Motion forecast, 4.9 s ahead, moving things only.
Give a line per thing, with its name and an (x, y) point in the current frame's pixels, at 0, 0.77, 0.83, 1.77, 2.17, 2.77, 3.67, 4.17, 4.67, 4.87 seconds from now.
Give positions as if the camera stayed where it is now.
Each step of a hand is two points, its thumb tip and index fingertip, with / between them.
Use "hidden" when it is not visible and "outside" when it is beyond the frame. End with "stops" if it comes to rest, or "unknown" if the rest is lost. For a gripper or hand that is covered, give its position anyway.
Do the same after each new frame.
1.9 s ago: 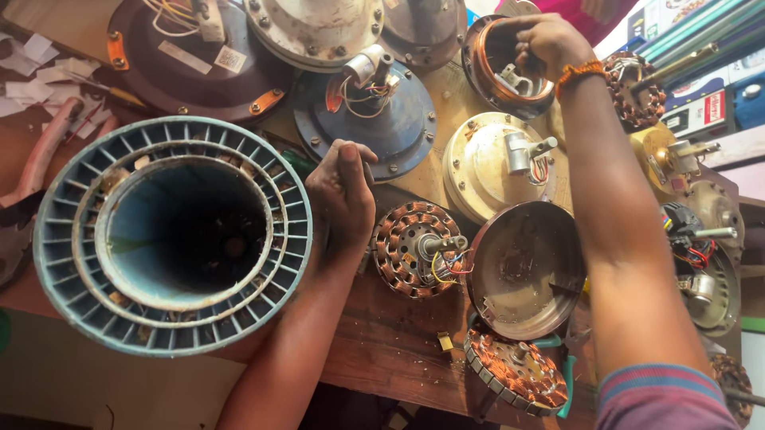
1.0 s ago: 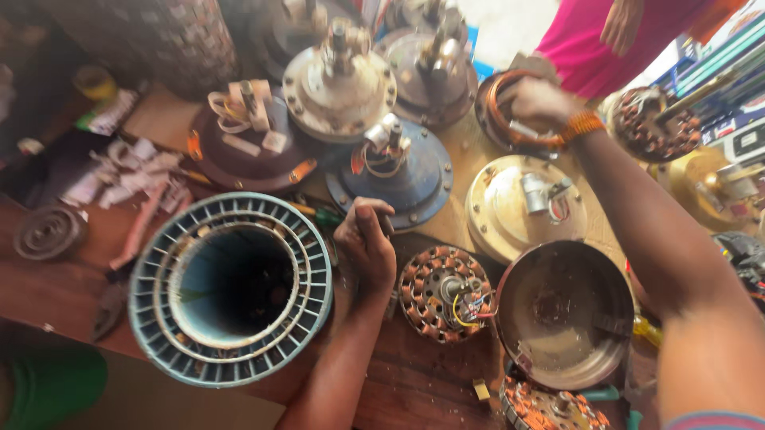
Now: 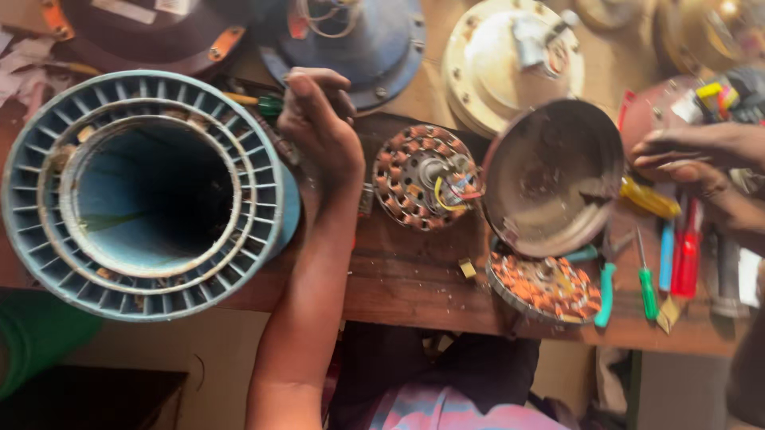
dark metal bowl-shaped fan cover: (553, 179) (555, 169) (554, 168) outside outside outside stops
brass-coloured metal ring: hidden hidden hidden (559, 182) (559, 182) (571, 154) (699, 27) (704, 45) (666, 40) (644, 45)
left hand: (300, 72)/(345, 83) (278, 64)/(327, 72) (278, 63)/(327, 71) (297, 61)/(342, 73) (291, 72)/(332, 81) (495, 114)/(495, 95) (575, 58)/(579, 9) (567, 91)/(579, 15) (541, 63)/(544, 11) (549, 45)/(542, 16)
right hand: (620, 175)/(607, 132) (480, 242)/(514, 215) (485, 241)/(514, 214) outside (587, 34)/(594, 28) (617, 127)/(626, 101) (635, 126)/(756, 26) (596, 114)/outside (597, 123)/(727, 47) (617, 118)/(670, 41)

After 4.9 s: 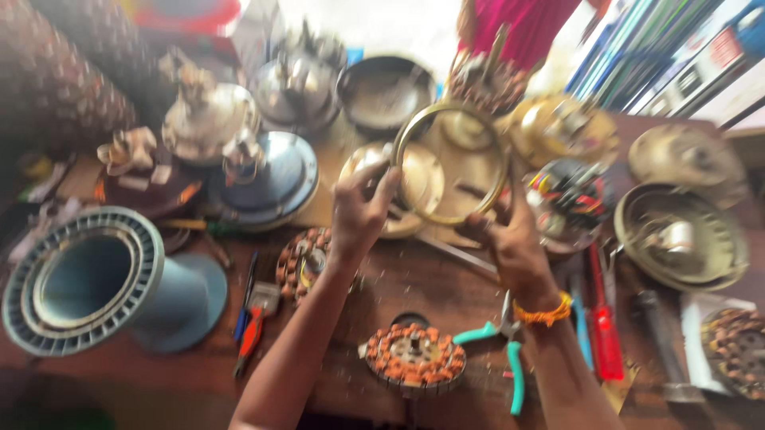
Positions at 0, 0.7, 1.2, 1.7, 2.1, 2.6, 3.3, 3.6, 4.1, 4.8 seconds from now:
brass-coloured metal ring: (449, 164) (460, 162) (465, 163) (464, 169) (467, 169) (466, 168) (481, 178) (475, 172) stops
left hand: (397, 173)/(394, 156) (407, 181)/(403, 152) (411, 188)/(407, 161) (411, 196)/(412, 170) (413, 194)/(414, 168) (412, 191)/(415, 165) (424, 209)/(425, 179) (419, 200)/(420, 171) (418, 199)/(421, 171) (417, 194)/(420, 167)
right hand: (470, 214)/(504, 157) (481, 220)/(523, 152) (444, 222)/(530, 154) (447, 218)/(537, 159) (447, 221)/(538, 156) (449, 226)/(527, 163) (447, 222)/(549, 168) (446, 225)/(545, 161) (446, 220)/(544, 157) (446, 219)/(540, 156)

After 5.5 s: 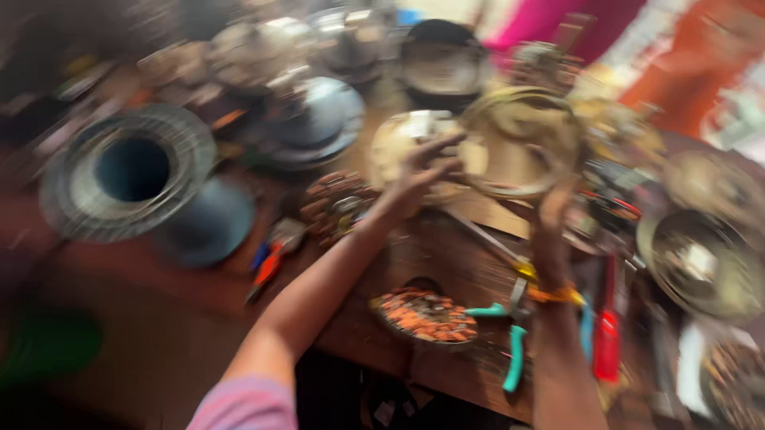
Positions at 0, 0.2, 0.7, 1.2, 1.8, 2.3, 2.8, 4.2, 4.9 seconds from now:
brass-coloured metal ring: (520, 146) (527, 141) (535, 143) (505, 157) (538, 134) (598, 128) (610, 136) (558, 151) (494, 227)
left hand: (454, 164)/(462, 136) (465, 161)/(473, 134) (474, 160)/(482, 131) (454, 167)/(465, 142) (275, 41)/(260, 15) (151, 34)/(178, 21) (161, 56)/(186, 22) unknown
right hand: (556, 185)/(567, 149) (556, 181)/(584, 150) (595, 172)/(572, 144) (563, 181)/(537, 163) (562, 173)/(549, 155) (604, 174)/(583, 162) (633, 181)/(618, 154) (602, 183)/(582, 164) (528, 241)/(520, 236)

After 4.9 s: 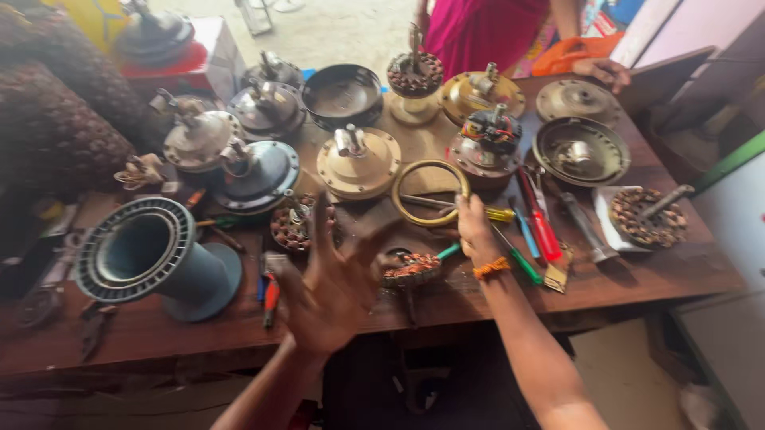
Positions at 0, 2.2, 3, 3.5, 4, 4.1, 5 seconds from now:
brass-coloured metal ring: (430, 193) (430, 197) (430, 197) (430, 197) (428, 198) (429, 197) (586, 143)
right hand: (458, 191)/(452, 192) (609, 289)/(641, 261) (499, 260)/(496, 248) (583, 290)/(572, 254) (420, 229)/(424, 212) (416, 231)/(418, 215) (551, 157)/(559, 143)

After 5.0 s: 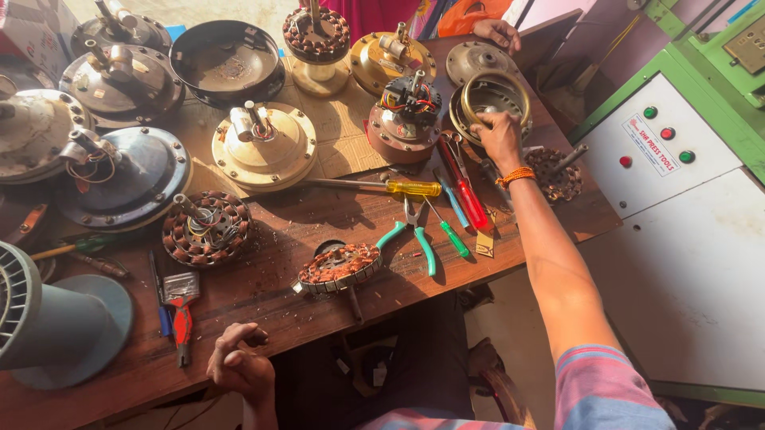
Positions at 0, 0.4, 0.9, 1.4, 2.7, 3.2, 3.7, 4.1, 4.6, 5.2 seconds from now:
beige round fan cover with centre hole: (480, 62) (480, 62) (480, 62) hidden (477, 58) (481, 54) (516, 44) (492, 112) stops
right hand: (466, 120)/(472, 105) (463, 126)/(463, 109) (472, 116)/(465, 108) (501, 239)/(488, 234) (469, 56)/(482, 41) (482, 36)/(494, 16) (518, 34)/(530, 35) (490, 97)/(501, 95) (509, 93)/(507, 91) (442, 245)/(442, 231)

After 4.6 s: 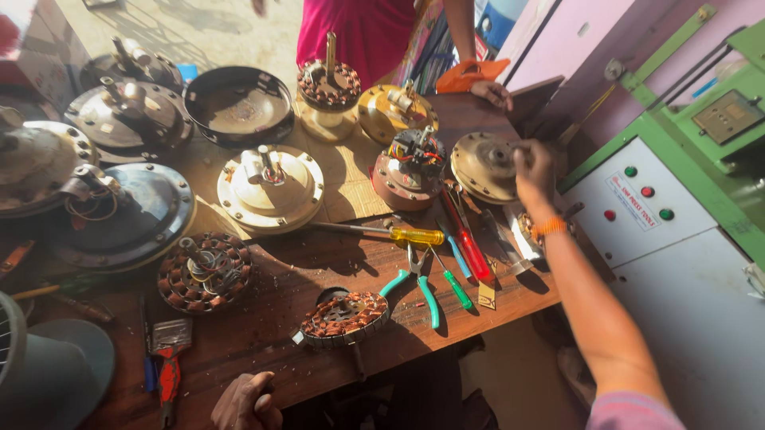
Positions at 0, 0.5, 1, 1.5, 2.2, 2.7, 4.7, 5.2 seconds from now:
maroon ceiling fan motor: (12, 248) (12, 248) (12, 248) (12, 248) outside outside hidden hidden
left hand: (259, 383)/(267, 371) (238, 394)/(260, 359) outside outside outside outside outside outside
right hand: (508, 152)/(505, 149) (444, 296)/(443, 282) (456, 251)/(447, 256) (470, 273)/(448, 276) (479, 278)/(458, 281) (491, 275)/(463, 283) (431, 294)/(424, 291) (438, 277)/(430, 280)

